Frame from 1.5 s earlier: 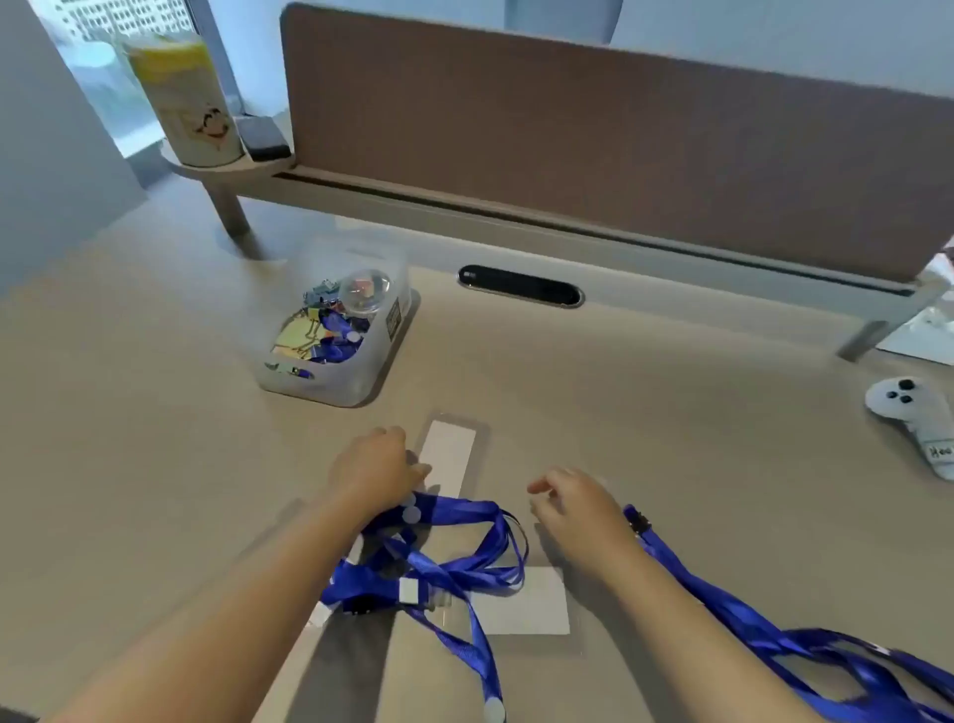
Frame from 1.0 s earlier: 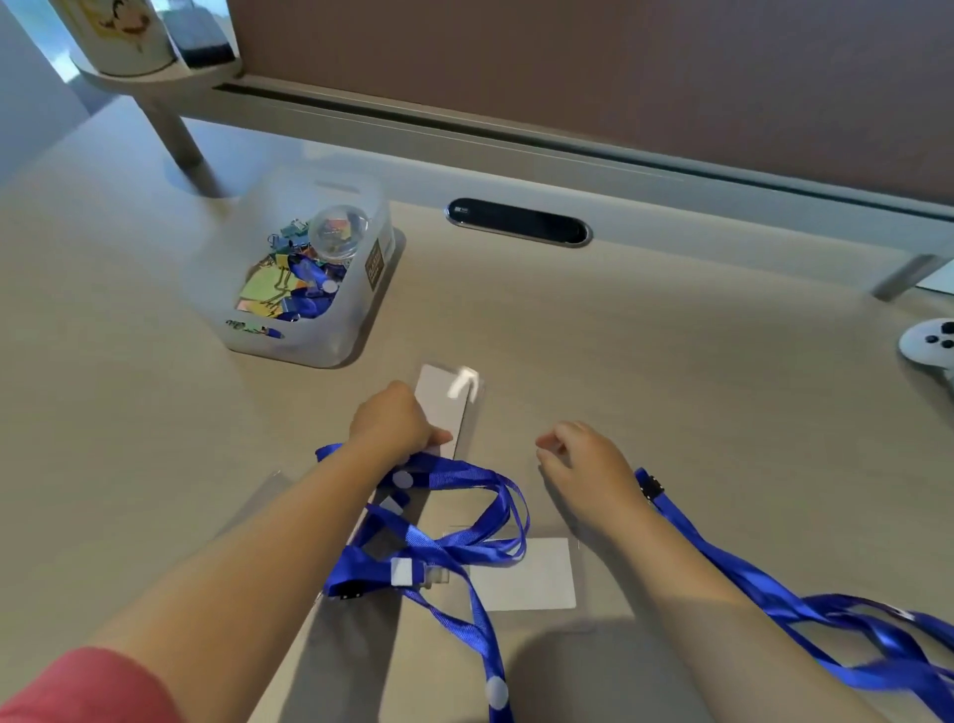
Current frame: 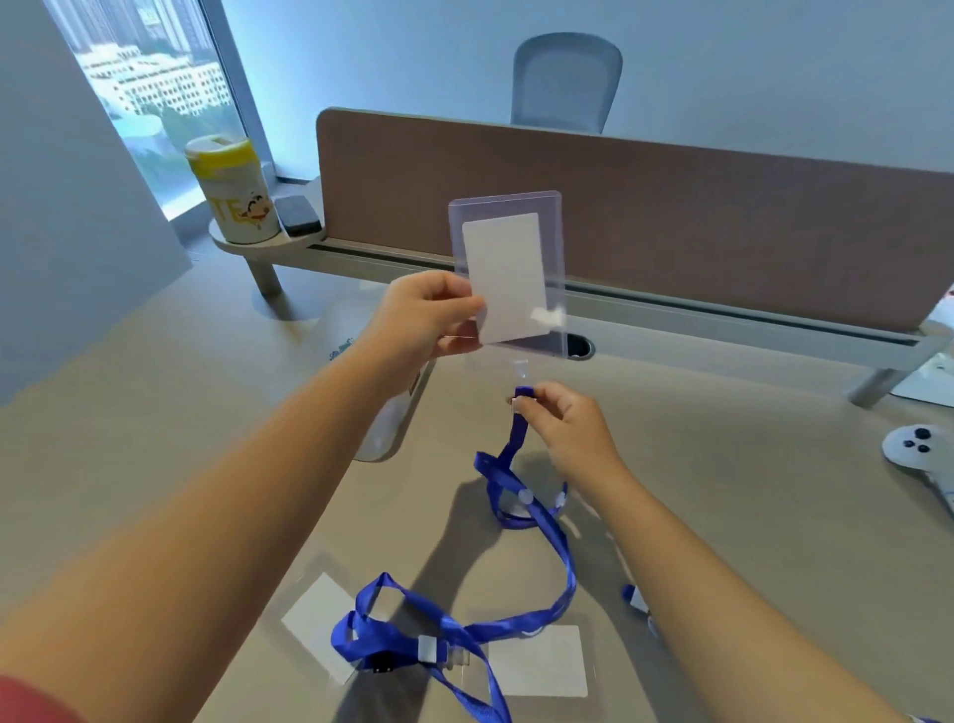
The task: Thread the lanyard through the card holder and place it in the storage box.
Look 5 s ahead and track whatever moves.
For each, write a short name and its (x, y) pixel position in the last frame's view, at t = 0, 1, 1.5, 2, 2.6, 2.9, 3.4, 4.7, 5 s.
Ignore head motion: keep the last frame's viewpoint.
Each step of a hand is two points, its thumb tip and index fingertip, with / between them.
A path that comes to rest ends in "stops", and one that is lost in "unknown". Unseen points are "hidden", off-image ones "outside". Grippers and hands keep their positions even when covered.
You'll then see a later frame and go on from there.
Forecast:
clear card holder with white card: (507, 276) (475, 394) (450, 446) (457, 451) (439, 373) (399, 292) hidden (425, 423) (395, 449)
blue lanyard: (507, 474) (542, 505) (539, 509) (517, 503) (522, 473) (527, 437) (525, 446) (454, 411) (471, 410)
left hand: (480, 295)/(483, 301) (479, 390)/(480, 375) (462, 396)/(459, 394) (451, 361)/(460, 370) (425, 323)/(424, 281) (388, 272)/(402, 280) (386, 321)/(409, 309) (414, 411)/(423, 396) (393, 411)/(401, 397)
right hand: (517, 394)/(505, 393) (492, 385)/(481, 399) (474, 382)/(468, 399) (464, 372)/(457, 384) (454, 307)/(446, 327) (440, 275)/(436, 289) (461, 275)/(458, 291) (469, 417)/(478, 419) (475, 422)/(478, 419)

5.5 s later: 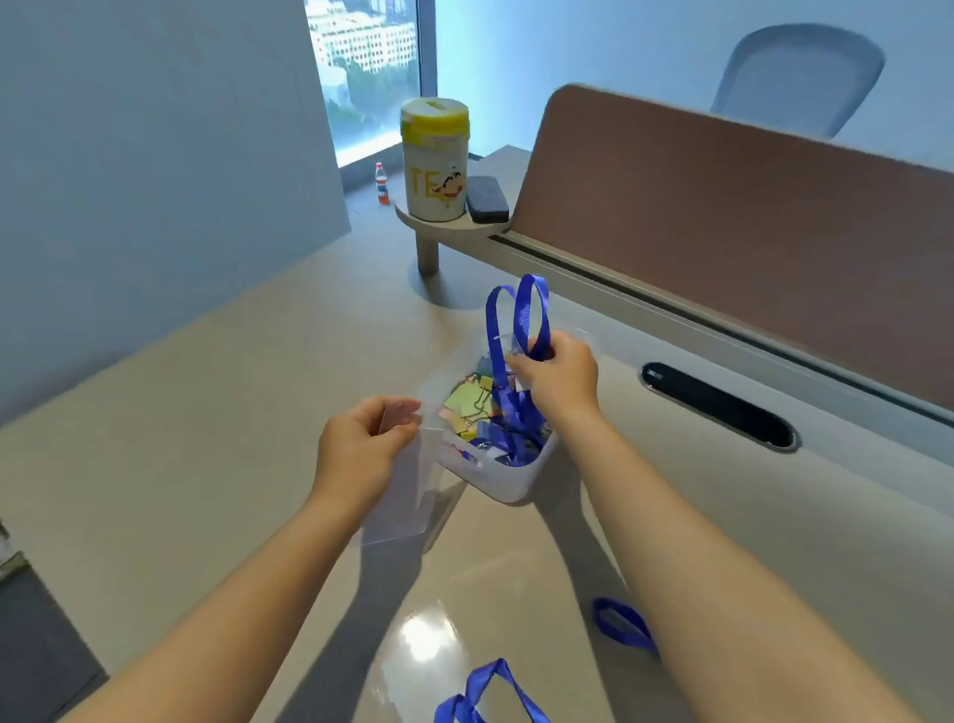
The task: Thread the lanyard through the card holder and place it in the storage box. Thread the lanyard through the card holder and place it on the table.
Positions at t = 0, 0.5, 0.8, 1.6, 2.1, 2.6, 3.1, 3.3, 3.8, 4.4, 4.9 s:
clear card holder with white card: (402, 489) (433, 442) (656, 527) outside outside outside outside outside (648, 685) outside outside
blue lanyard: (517, 350) (495, 413) stops
left hand: (409, 421)/(421, 399) (435, 402)/(451, 379) (638, 512)/(656, 494) outside outside outside outside outside outside outside outside
right hand: (509, 352)/(515, 355) (532, 387)/(541, 389) (737, 546)/(736, 521) outside outside outside outside outside outside outside outside

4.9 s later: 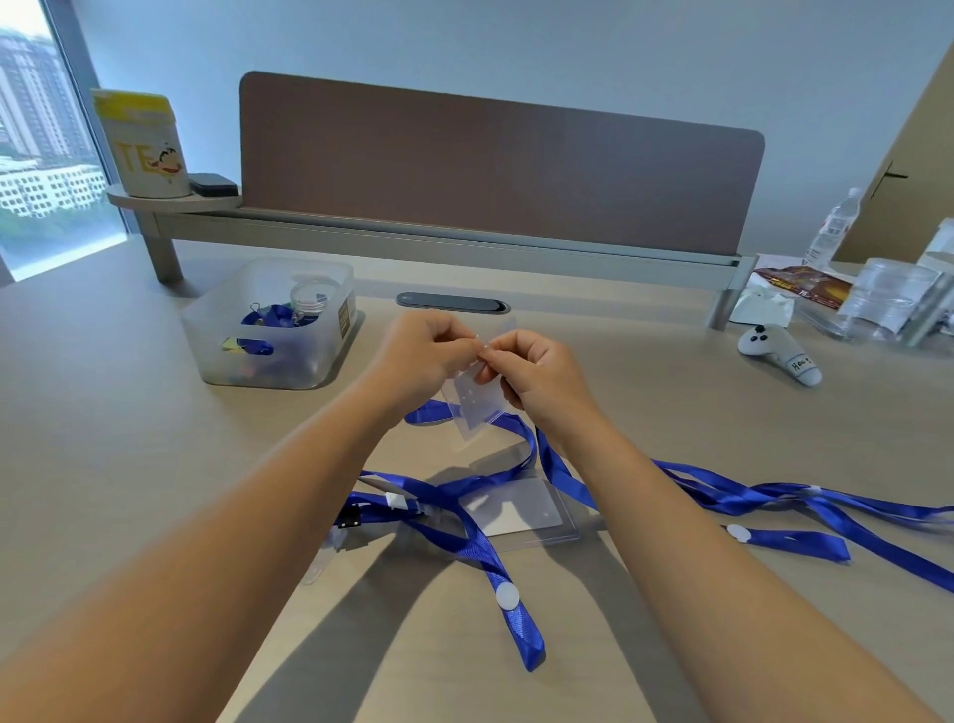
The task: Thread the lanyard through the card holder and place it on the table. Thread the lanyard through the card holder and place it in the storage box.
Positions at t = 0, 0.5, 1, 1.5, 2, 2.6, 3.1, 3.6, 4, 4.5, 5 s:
clear card holder with white card: (477, 397) (488, 396) (491, 388) (430, 312) (408, 272) (408, 279) (410, 306) (411, 330) (395, 342) stops
narrow blue lanyard with white clip: (569, 484) (558, 471) (560, 486) (596, 510) (626, 422) (598, 280) (583, 314) (571, 343) (583, 364) stops
larger clear card holder with white card: (322, 558) (322, 558) (322, 558) (322, 558) (322, 558) (322, 558) (322, 558) (322, 558) (322, 558) (236, 567) (136, 515)
blue lanyard with black buckle: (495, 477) (495, 477) (495, 477) (495, 477) (495, 477) (495, 477) (495, 477) (495, 477) (495, 477) (495, 477) (425, 456)
left hand: (481, 329)/(487, 340) (484, 330)/(490, 340) (476, 318)/(473, 346) (442, 313)/(454, 328) (430, 280)/(434, 288) (428, 288)/(434, 299) unknown
right hand: (480, 340)/(467, 357) (481, 336)/(475, 357) (476, 327)/(468, 343) (523, 353)/(514, 318) (597, 308)/(569, 316) (650, 271)/(642, 264) unknown

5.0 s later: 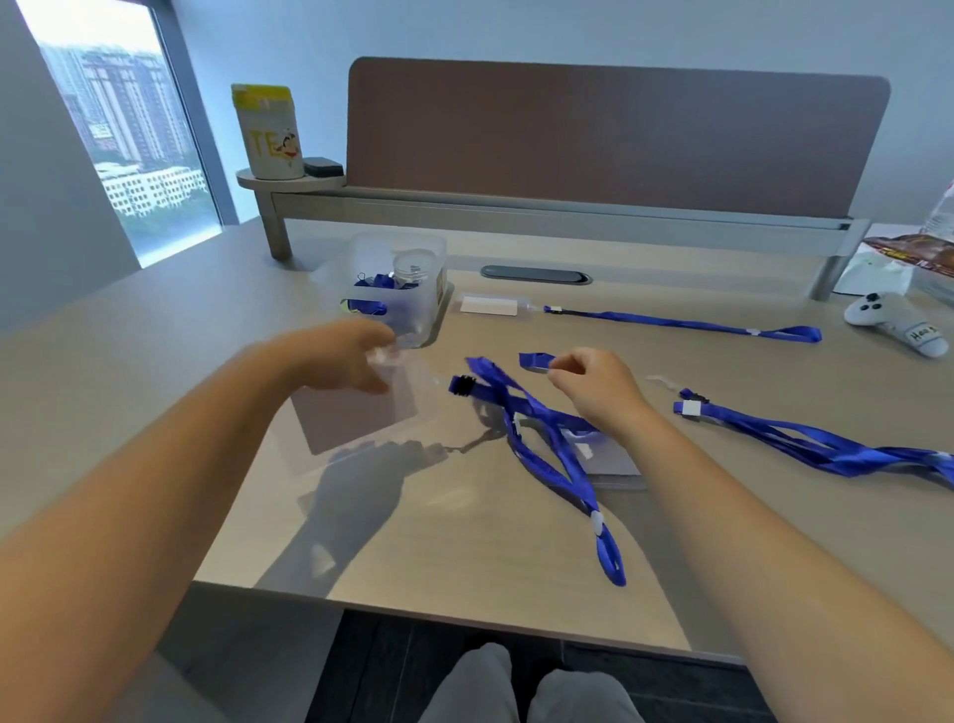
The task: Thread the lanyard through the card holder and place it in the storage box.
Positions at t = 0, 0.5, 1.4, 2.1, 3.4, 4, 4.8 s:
larger clear card holder with white card: (355, 405) (418, 367) (525, 343) (522, 368) (506, 248) (451, 254) (474, 307)
blue lanyard with black buckle: (529, 405) (541, 410) (573, 393) (579, 390) (575, 354) (572, 356) (579, 411)
left hand: (386, 384)/(392, 359) (448, 340)/(448, 325) (511, 305)/(504, 301) (495, 340)/(493, 317) (487, 234)/(478, 203) (436, 254)/(443, 253) (466, 310)/(472, 304)
right hand: (551, 365)/(543, 363) (500, 354)/(494, 357) (527, 301)/(511, 311) (522, 292)/(517, 312) (531, 240)/(529, 254) (555, 235)/(532, 211) (553, 380)/(551, 377)

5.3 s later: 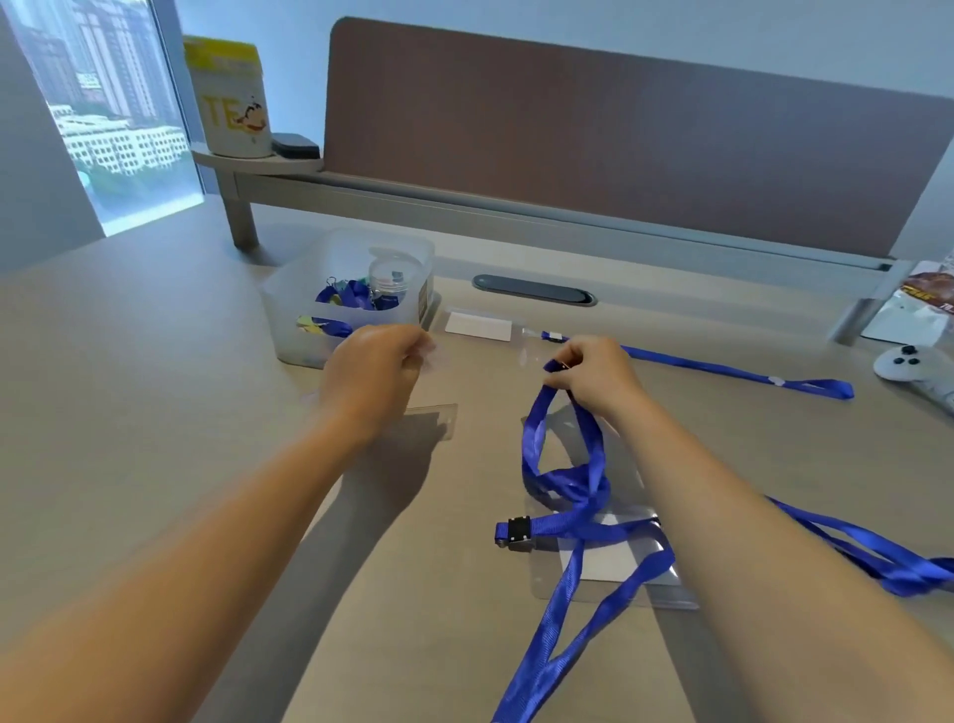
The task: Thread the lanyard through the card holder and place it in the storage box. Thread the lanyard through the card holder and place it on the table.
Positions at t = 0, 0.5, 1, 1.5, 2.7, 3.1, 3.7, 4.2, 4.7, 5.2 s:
larger clear card holder with white card: (426, 355) (298, 274) (264, 284) (399, 310) (607, 394) (598, 395) (559, 420) (586, 418) (596, 418) (602, 358)
blue lanyard with black buckle: (563, 440) (406, 244) (355, 281) (367, 279) stops
wide blue lanyard with white clip: (879, 559) (879, 559) (879, 559) (879, 559) outside outside (839, 612) (792, 592) (791, 592) (779, 645)
left hand: (420, 342)/(426, 333) (287, 266)/(293, 261) (246, 261)/(255, 254) (385, 290)/(392, 285) (610, 381)/(613, 367) (600, 379)/(604, 363) (573, 349)/(576, 335) (578, 355)/(583, 358) (603, 358)/(594, 350) (584, 355)/(608, 317)
right hand: (544, 377)/(540, 370) (456, 190)/(454, 183) (387, 283)/(356, 279) (541, 330)/(522, 333) (748, 418)/(721, 395) (722, 413)/(717, 426) (687, 371)/(667, 363) (651, 366)/(640, 359) (646, 358)/(634, 349) (631, 362)/(625, 382)

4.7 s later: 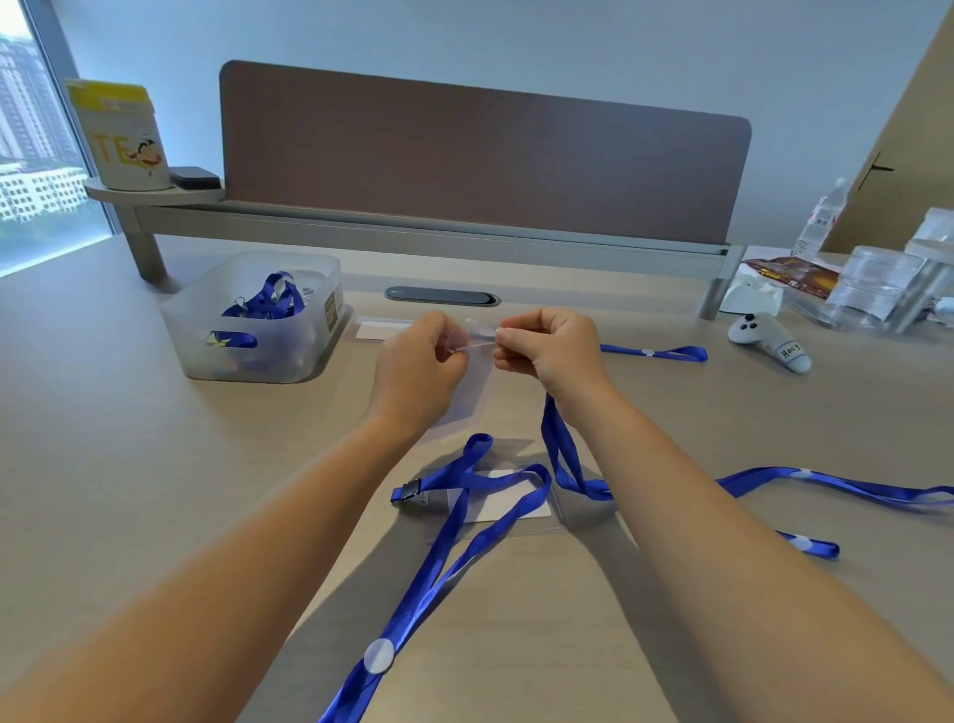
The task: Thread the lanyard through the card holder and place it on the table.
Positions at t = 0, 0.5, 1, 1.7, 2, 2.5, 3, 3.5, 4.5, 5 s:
larger clear card holder with white card: (465, 385) (462, 334) (437, 327) (462, 371) (459, 364) (457, 354) (389, 308) (379, 241) (359, 306) (373, 351)
wide blue lanyard with white clip: (578, 477) (551, 503) (545, 503) (549, 489) (547, 488) (541, 473) (544, 470) (591, 428) (561, 322) (590, 354)
left hand: (463, 334)/(458, 329) (446, 332)/(464, 300) (424, 372)/(456, 337) (461, 323)/(463, 326) (463, 320)/(462, 319) (451, 311)/(451, 338) (398, 315)/(405, 326) (399, 251)/(399, 258) (380, 318)/(387, 327) (391, 361)/(394, 359)
right hand: (498, 331)/(493, 326) (482, 333)/(478, 349) (477, 334)/(469, 349) (459, 332)/(449, 342) (457, 328)/(447, 337) (459, 319)/(449, 333) (481, 370)/(477, 332) (540, 339)/(512, 367) (640, 328)/(632, 308) (644, 349)/(641, 362)

